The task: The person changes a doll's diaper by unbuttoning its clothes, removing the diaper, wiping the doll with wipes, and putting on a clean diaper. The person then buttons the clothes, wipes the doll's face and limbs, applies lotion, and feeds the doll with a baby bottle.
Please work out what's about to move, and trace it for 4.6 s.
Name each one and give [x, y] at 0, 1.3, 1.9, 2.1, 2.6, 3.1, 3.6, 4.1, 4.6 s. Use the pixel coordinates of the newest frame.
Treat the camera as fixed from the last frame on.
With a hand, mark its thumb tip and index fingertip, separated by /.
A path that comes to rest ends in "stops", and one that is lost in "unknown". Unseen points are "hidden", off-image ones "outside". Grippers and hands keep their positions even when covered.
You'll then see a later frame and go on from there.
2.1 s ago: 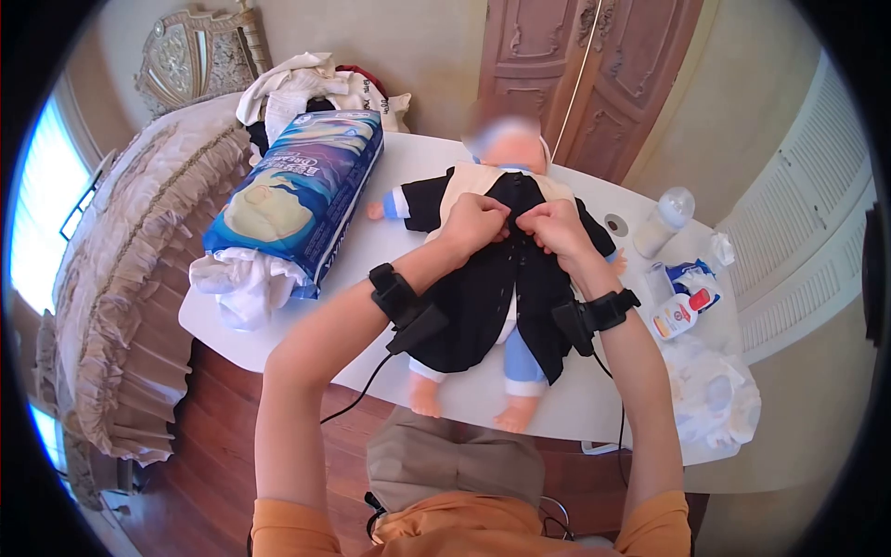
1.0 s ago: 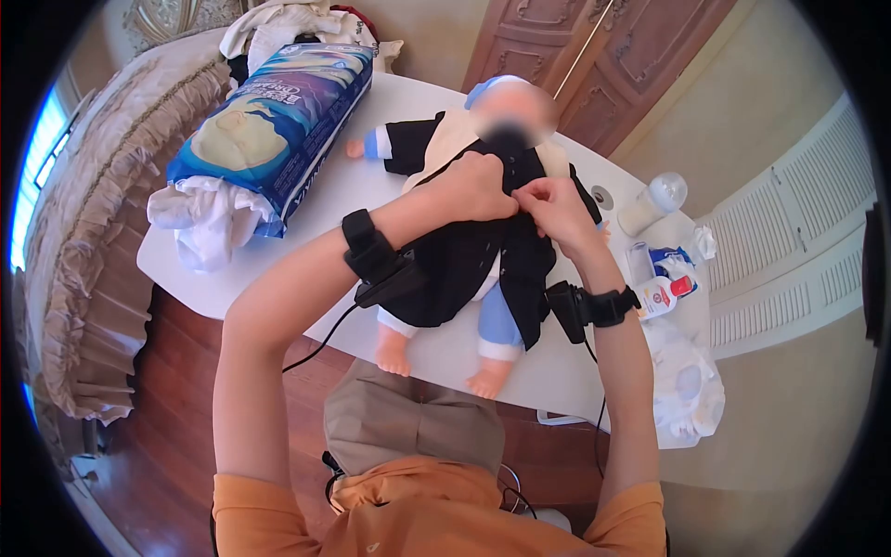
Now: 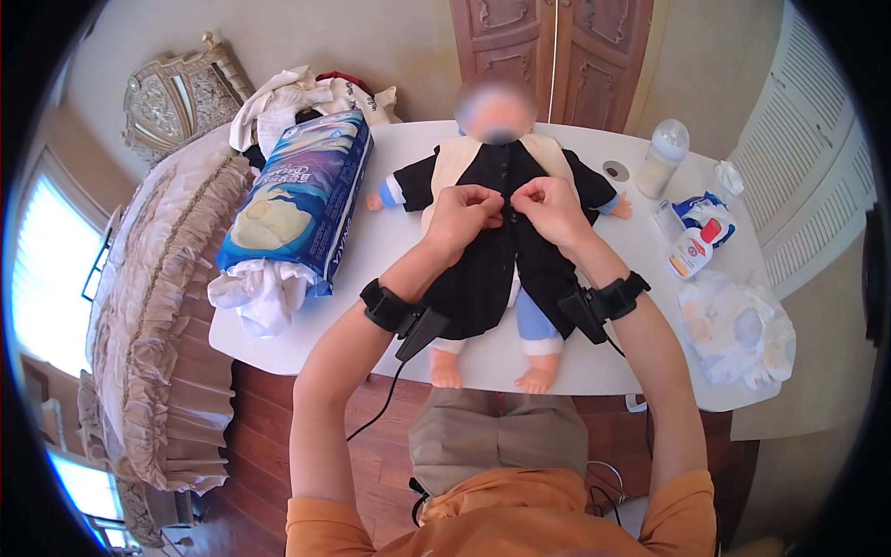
left hand: [502, 199]/[502, 203] [514, 202]/[508, 196] [507, 195]/[507, 205] [506, 192]/[507, 199] [508, 196]/[502, 201] [509, 200]/[504, 189] [501, 186]/[502, 191] [500, 182]/[500, 182] [495, 171]/[497, 175]
right hand: [514, 199]/[514, 202] [517, 198]/[517, 201] [515, 197]/[517, 195] [519, 197]/[520, 194] [516, 200]/[514, 181] [516, 194]/[516, 186] [519, 186]/[516, 168] [514, 184]/[514, 166] [513, 175]/[515, 155]

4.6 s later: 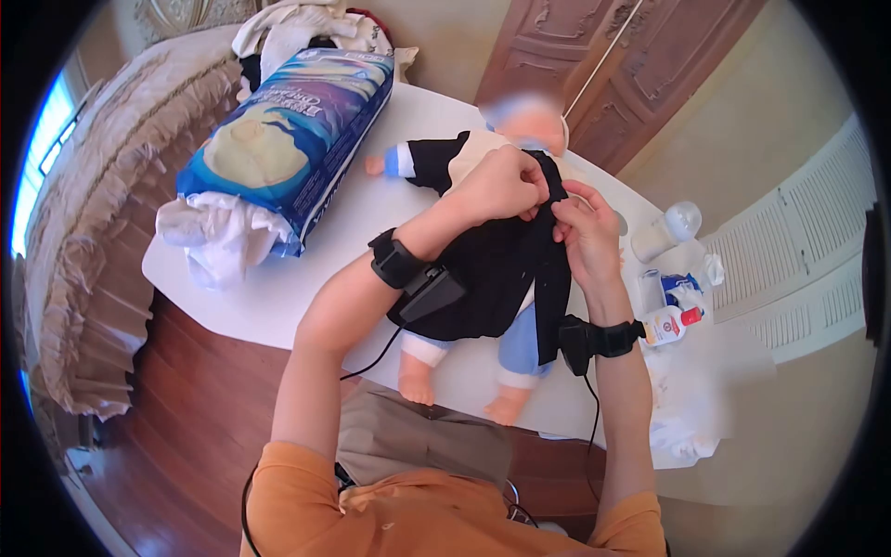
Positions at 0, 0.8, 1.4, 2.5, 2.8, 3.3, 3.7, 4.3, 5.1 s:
left hand: [539, 193]/[538, 197] [544, 212]/[550, 207] [550, 207]/[551, 206] [526, 233]/[510, 230] [527, 230]/[528, 228] [530, 227]/[525, 233] [536, 221]/[528, 229] [539, 223]/[537, 223] [544, 283]/[521, 262]
right hand: [558, 206]/[562, 185] [570, 205]/[570, 187] [573, 207]/[584, 179] [556, 253]/[553, 253] [548, 240]/[550, 239] [541, 235]/[544, 235] [548, 233]/[547, 234] [555, 221]/[550, 229] [567, 249]/[567, 251]

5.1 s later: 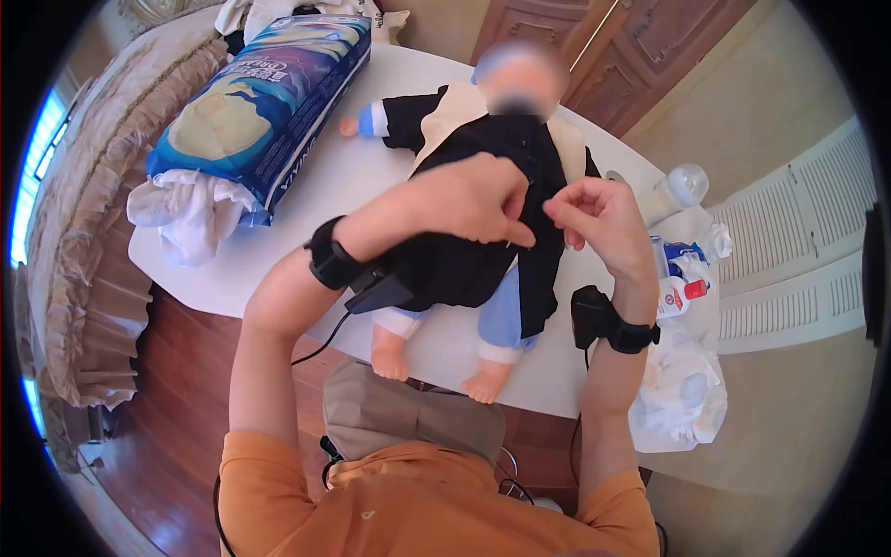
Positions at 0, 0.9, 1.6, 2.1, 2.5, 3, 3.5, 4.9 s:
left hand: [523, 245]/[497, 221] [505, 224]/[494, 221] [507, 231]/[505, 224] [509, 218]/[510, 217] [524, 211]/[526, 208] [532, 204]/[531, 189] [517, 190]/[500, 185] [516, 236]/[508, 240]
right hand: [551, 206]/[552, 209] [521, 228]/[521, 234] [524, 227]/[521, 231] [528, 227]/[523, 230] [540, 213]/[533, 213] [542, 200]/[536, 206] [560, 202]/[552, 207] [530, 241]/[529, 247]

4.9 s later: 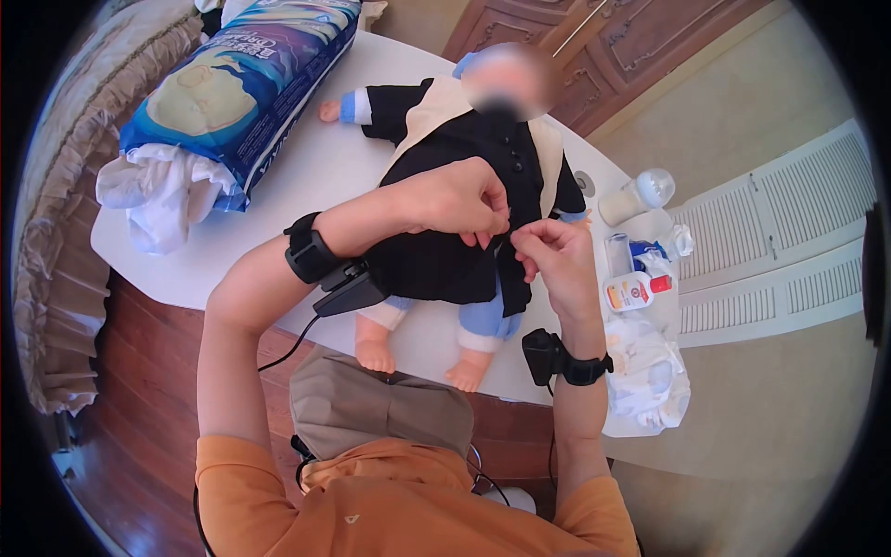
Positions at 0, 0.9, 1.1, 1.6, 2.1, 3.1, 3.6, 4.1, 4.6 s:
black buttoned shirt with cream collar: [469, 210] [464, 209] [462, 209] [466, 210] [468, 211] [498, 236] [500, 223] [510, 226] [472, 209]
left hand: [505, 229]/[495, 232] [504, 224]/[497, 220] [500, 222]/[500, 215] [503, 229]/[498, 228] [481, 260]/[507, 188] [437, 281]/[488, 289] [531, 319]/[472, 296] [539, 303]/[495, 241] [438, 173]/[397, 146]
right hand: [517, 234]/[514, 240] [516, 225]/[508, 235] [517, 223]/[509, 232] [525, 233]/[516, 237] [494, 231]/[516, 178] [493, 378]/[498, 366] [513, 281]/[500, 270] [511, 296]/[500, 296] [495, 297]/[486, 305]

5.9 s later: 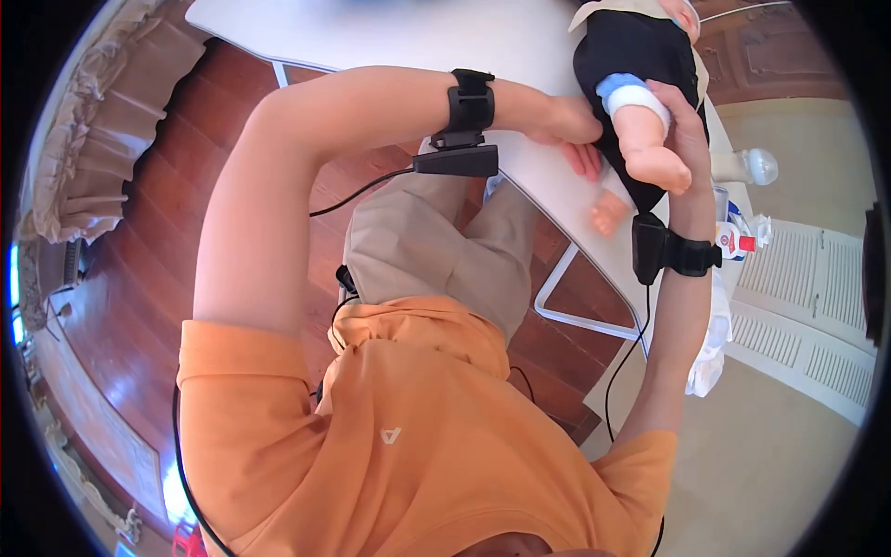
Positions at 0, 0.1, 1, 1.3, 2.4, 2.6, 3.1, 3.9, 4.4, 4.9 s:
black buttoned shirt with cream collar: [640, 67] [635, 66] [634, 81] [635, 76] [626, 84] [625, 83] [628, 83] [616, 96] [619, 98] [625, 97]
left hand: [604, 145]/[605, 157] [599, 148]/[597, 161] [599, 169]/[596, 184] [604, 177]/[598, 187] [576, 113]/[591, 96] [574, 105]/[587, 90] [579, 144]/[588, 135] [569, 28]/[564, 21] [578, 61]/[571, 76] [617, 122]/[605, 105]
right hand: [649, 85]/[630, 88] [653, 80]/[638, 83] [671, 153]/[651, 143] [676, 139]/[641, 128] [641, 148]/[646, 141] [632, 147]/[647, 137] [654, 152]/[662, 152] [686, 122]/[673, 127] [669, 151]/[647, 145] [655, 175]/[645, 160]

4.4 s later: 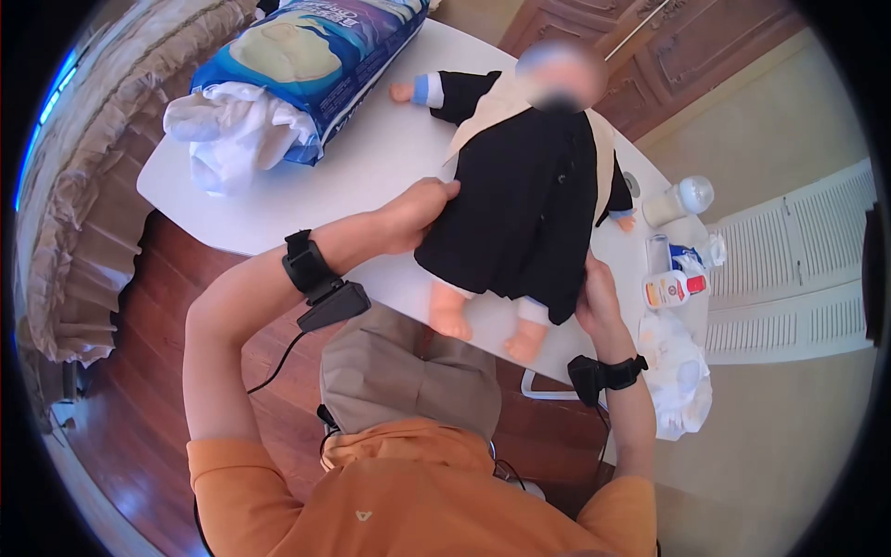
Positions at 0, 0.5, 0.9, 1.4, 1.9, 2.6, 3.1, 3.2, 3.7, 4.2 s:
left hand: [467, 196]/[469, 206] [505, 258]/[503, 229] [487, 271]/[451, 188] [474, 138]/[440, 114] [501, 132]/[501, 149] [581, 215]/[582, 149] [571, 146]/[561, 121] [511, 98]/[511, 82] [454, 99]/[451, 71] [438, 95]/[438, 73]
right hand: [581, 244]/[560, 243] [564, 282]/[558, 264] [554, 292]/[584, 279] [617, 207]/[630, 199] [641, 187]/[633, 200] [583, 162]/[597, 154] [607, 211]/[612, 220] [625, 184]/[627, 180] [618, 200]/[634, 177] [612, 212]/[625, 195]

